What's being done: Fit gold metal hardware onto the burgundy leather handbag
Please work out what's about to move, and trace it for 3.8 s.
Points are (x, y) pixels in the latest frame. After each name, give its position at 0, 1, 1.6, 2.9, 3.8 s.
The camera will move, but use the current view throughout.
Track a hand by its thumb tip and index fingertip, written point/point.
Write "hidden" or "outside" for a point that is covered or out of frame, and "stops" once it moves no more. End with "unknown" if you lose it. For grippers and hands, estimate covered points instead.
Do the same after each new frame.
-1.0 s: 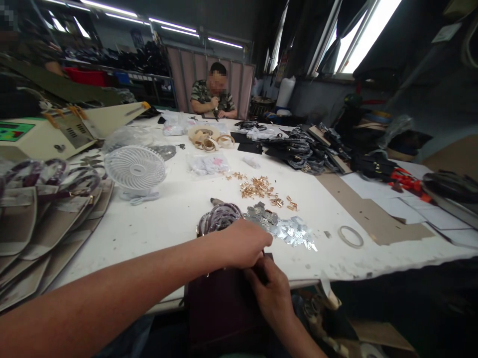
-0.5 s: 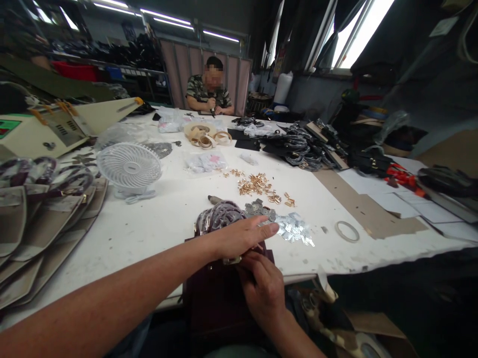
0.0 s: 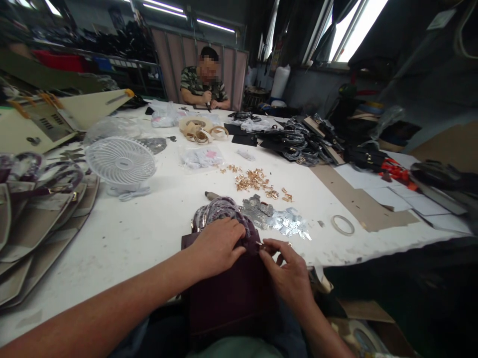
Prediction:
left hand: (244, 249)/(241, 242) (253, 252)/(252, 244) (252, 244)/(251, 243) (254, 250)/(254, 253) (212, 243)/(215, 238)
right hand: (265, 251)/(263, 244) (264, 257)/(260, 251) (265, 257)/(260, 251) (260, 260)/(264, 254) (269, 218)/(265, 221)

